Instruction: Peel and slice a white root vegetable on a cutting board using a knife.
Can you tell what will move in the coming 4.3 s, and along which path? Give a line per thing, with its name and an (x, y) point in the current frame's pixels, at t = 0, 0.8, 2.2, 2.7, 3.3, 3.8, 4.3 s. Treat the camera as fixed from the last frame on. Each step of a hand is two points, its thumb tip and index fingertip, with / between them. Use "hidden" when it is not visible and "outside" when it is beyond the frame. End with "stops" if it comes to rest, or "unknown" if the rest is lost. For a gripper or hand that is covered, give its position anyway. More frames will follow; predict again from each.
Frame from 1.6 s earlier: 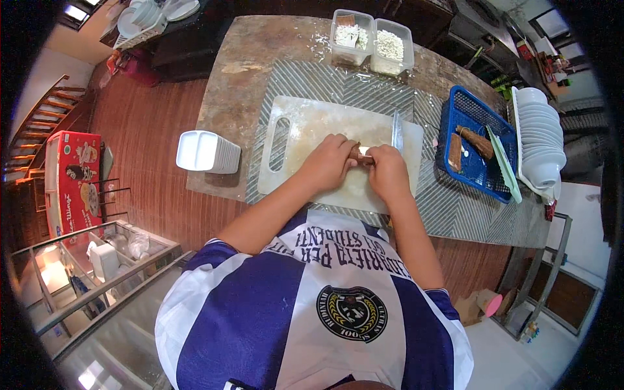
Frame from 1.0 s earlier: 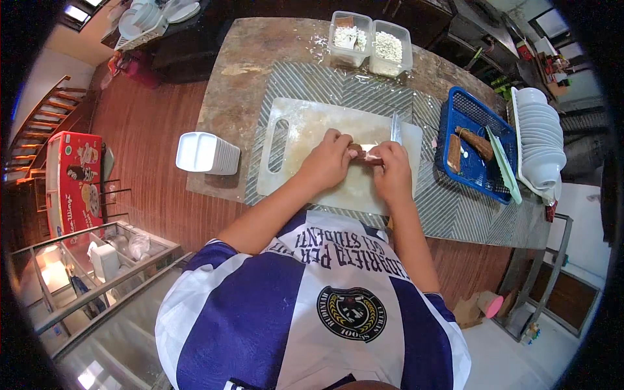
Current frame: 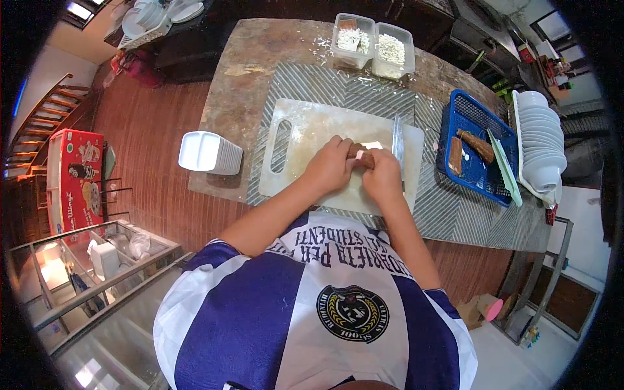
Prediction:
cassava root piece: (361, 153) (357, 146) (296, 149) (305, 158) stops
broad cassava peel piece: hidden (364, 167) (278, 143) stops
left hand: (352, 162)/(349, 147) (347, 152)/(340, 141) (286, 161)/(278, 148) (299, 165)/(291, 158) stops
right hand: (368, 169)/(366, 156) (364, 181)/(370, 171) (308, 166)/(311, 154) (311, 169)/(315, 154) stops

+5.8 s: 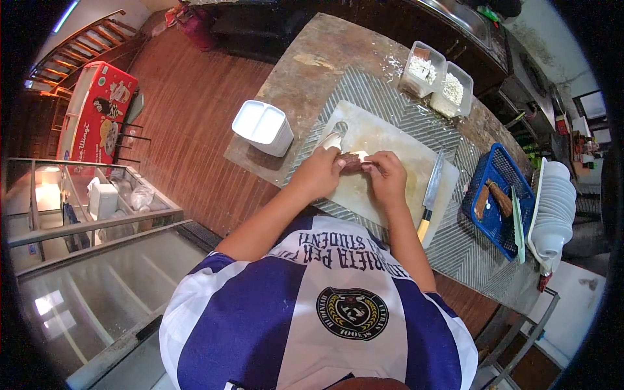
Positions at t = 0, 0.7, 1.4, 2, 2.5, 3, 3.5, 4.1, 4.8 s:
cassava root piece: (351, 161) (352, 159) (337, 155) (340, 160) (339, 170) (339, 160) (339, 163) (341, 159) (344, 160)
small cassava peel scrap: hidden hidden (360, 157) (354, 147) stops
left hand: (342, 166)/(336, 155) (347, 173)/(336, 157) (335, 161)/(322, 161) (332, 155)/(324, 175) (334, 158)/(331, 165) (342, 162)/(328, 136) (343, 164)/(331, 140) stops
right hand: (366, 167)/(367, 160) (365, 162)/(366, 157) (354, 163)/(360, 154) (362, 154)/(357, 150) (348, 171)/(343, 155) (352, 167)/(349, 154) (351, 173)/(350, 160) stops

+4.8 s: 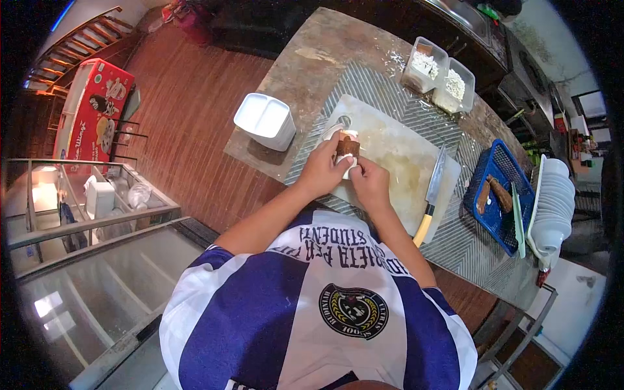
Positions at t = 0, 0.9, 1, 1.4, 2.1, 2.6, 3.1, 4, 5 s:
right hand: (352, 168)/(350, 157) (350, 165)/(348, 156) (350, 166)/(348, 156) (349, 162)/(348, 158) (350, 157)/(351, 158) (353, 153)/(353, 149) (348, 157)/(347, 151) (346, 175)/(351, 147) (357, 150)/(357, 149)

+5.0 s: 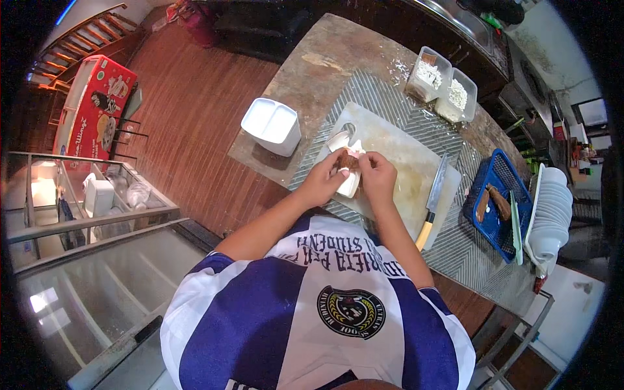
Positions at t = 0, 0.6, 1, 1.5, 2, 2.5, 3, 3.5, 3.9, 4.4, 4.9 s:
left hand: (345, 173)/(344, 150) (343, 166)/(342, 145) (343, 164)/(342, 142) (339, 162)/(340, 142) (345, 161)/(342, 141) (347, 169)/(344, 147) (349, 170)/(345, 146) (353, 174)/(348, 147) (353, 178)/(347, 149) stops
right hand: (360, 157)/(361, 156) (349, 182)/(354, 156) (355, 176)/(359, 154) (354, 169)/(357, 154) (354, 178)/(358, 158) (356, 172)/(357, 169) (357, 171)/(359, 170) (359, 166)/(361, 164) (361, 165)/(361, 166) (366, 165)/(366, 163) (367, 162)/(367, 160)

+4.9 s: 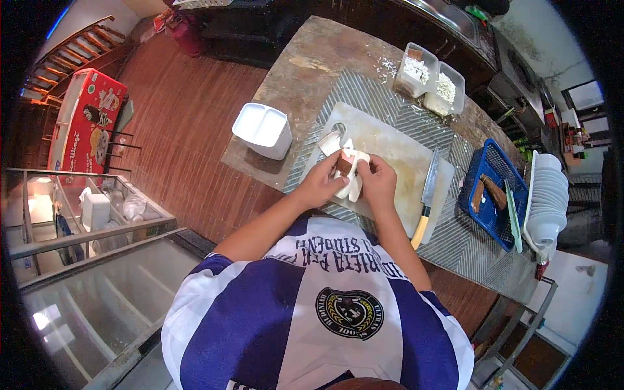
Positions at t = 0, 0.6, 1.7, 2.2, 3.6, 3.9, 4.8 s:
cassava root piece: (343, 173) (345, 175) (344, 174) (345, 172) (342, 152) (339, 153) (337, 158)
left hand: (348, 181)/(345, 151) (350, 183)/(344, 158) (349, 183)/(347, 157) (349, 180)/(344, 155) (345, 162)/(338, 148) (346, 163)/(339, 148) (342, 167)/(336, 138)
right hand: (360, 160)/(359, 159) (360, 161)/(362, 164) (357, 160)/(357, 159) (356, 174)/(356, 147) (353, 169)/(352, 163) stops

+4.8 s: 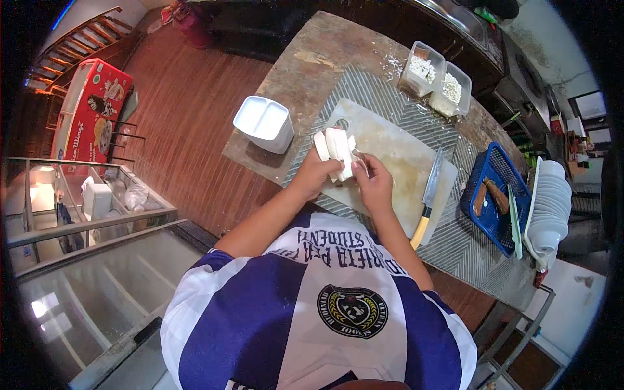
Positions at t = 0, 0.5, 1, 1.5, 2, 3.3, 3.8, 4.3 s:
cassava root piece: (338, 154) (340, 153) (340, 155) (343, 153) (344, 158) (348, 163) (348, 163) (344, 159)
right hand: (354, 165)/(354, 162) (359, 162)/(361, 159) stops

